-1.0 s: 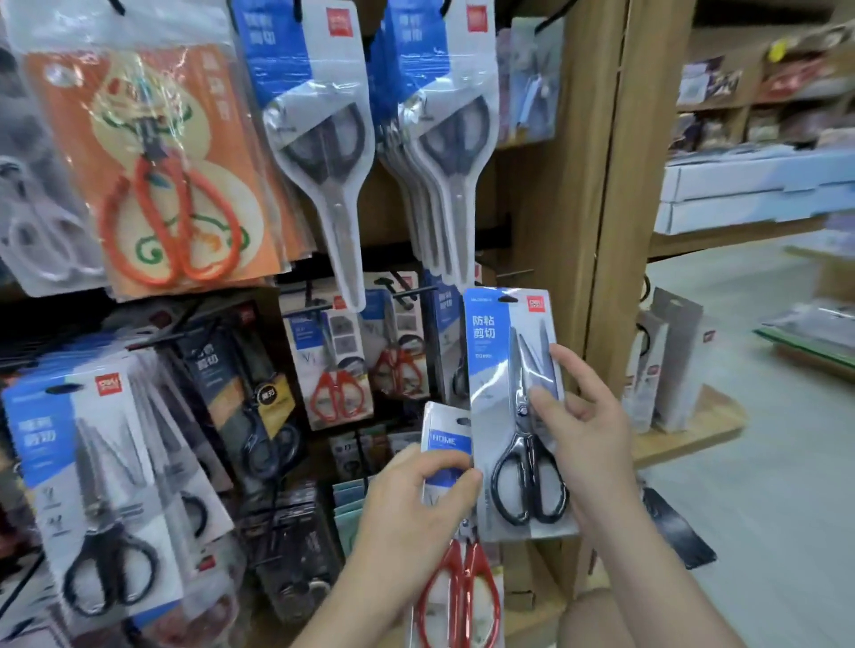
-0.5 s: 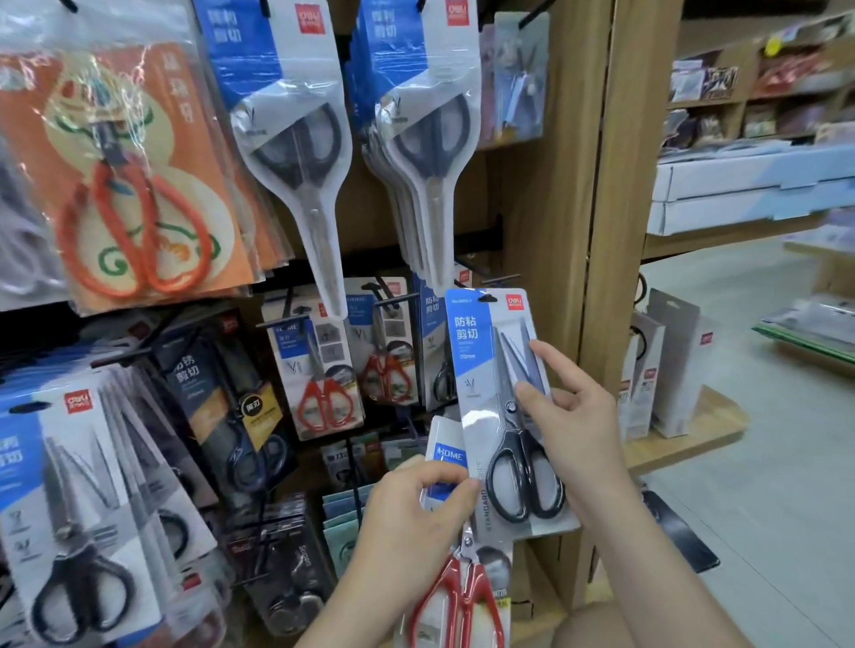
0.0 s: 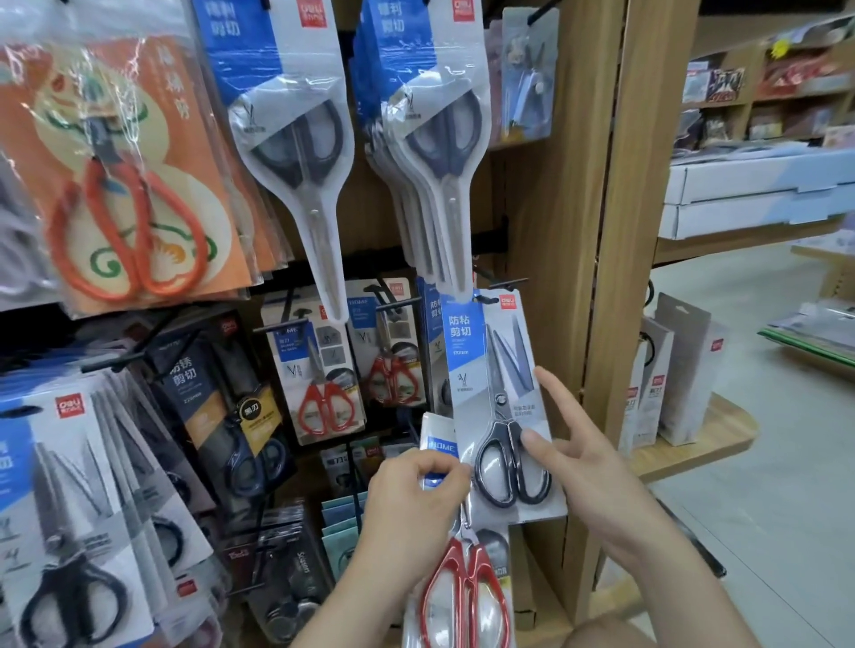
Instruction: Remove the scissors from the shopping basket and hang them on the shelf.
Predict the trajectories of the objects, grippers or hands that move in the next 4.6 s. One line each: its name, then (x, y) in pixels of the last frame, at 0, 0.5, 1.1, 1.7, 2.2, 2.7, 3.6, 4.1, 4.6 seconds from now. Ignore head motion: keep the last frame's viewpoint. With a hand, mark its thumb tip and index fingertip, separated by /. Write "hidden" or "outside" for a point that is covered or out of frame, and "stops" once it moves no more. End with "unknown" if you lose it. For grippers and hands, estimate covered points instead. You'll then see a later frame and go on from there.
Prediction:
black-handled scissors in blue and white pack: (501, 405) (473, 363) (448, 344) stops
red-handled scissors in white pack: (464, 542) (426, 506) (390, 498) (377, 529) (442, 490) (421, 424) (429, 423) (420, 417) (421, 410)
left hand: (467, 460)/(476, 484) (398, 447)/(407, 401) (357, 450)/(330, 402) (333, 417)/(334, 409) (397, 437)/(412, 431) (372, 385)/(383, 376) (408, 426)/(366, 335) (393, 421)/(359, 339) (404, 327)/(393, 301)
right hand: (518, 427)/(530, 361) (490, 372)/(514, 335) (405, 548)/(396, 481) (381, 549)/(389, 501) (472, 479)/(454, 462) (451, 418)/(434, 401) (451, 398)/(437, 380) (430, 452)/(445, 365) (429, 461)/(447, 386)

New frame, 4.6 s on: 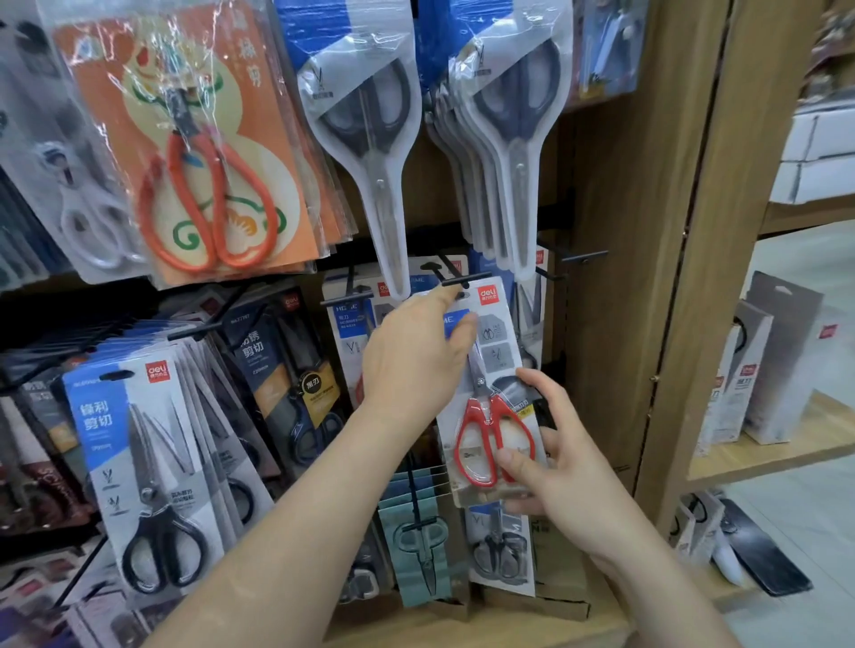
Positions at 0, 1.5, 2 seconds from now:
red-handled scissors in white pack: (484, 390) (449, 354) (447, 338)
left hand: (467, 303)/(455, 277) (434, 429)/(411, 361) (418, 398)/(417, 347)
right hand: (492, 443)/(514, 366) (485, 396)/(488, 385) (513, 432)/(501, 402)

